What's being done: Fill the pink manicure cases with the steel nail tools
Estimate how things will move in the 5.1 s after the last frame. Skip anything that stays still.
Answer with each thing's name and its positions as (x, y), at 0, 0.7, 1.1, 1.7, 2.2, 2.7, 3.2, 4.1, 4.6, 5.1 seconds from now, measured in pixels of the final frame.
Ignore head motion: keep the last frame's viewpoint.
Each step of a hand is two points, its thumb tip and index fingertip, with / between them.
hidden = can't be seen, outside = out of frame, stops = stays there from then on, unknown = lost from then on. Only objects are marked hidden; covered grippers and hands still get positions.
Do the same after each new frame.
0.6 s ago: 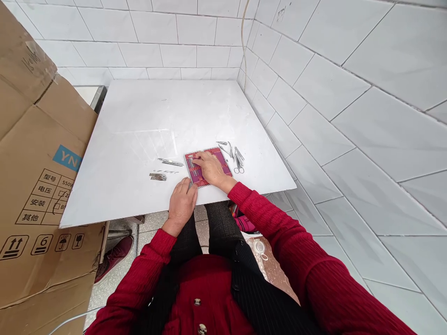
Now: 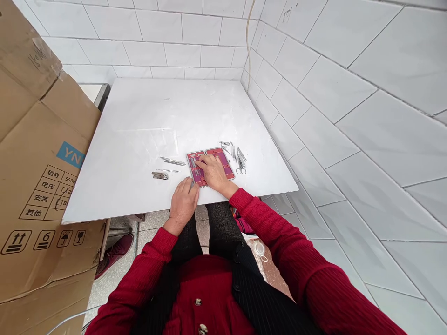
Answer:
thin steel manicure pick: (168, 170) (168, 170) (168, 170) (165, 171) (167, 170) (183, 158) (197, 154) (198, 153) (196, 156) (196, 159)
right hand: (201, 167)/(193, 164) (201, 168)/(193, 163) (191, 164)/(187, 165) (170, 168)/(172, 172) (170, 170)/(170, 171) (185, 162)/(179, 154) (197, 159)/(192, 149) (199, 158)/(194, 145) (199, 160)/(191, 151) (199, 159)/(190, 153)

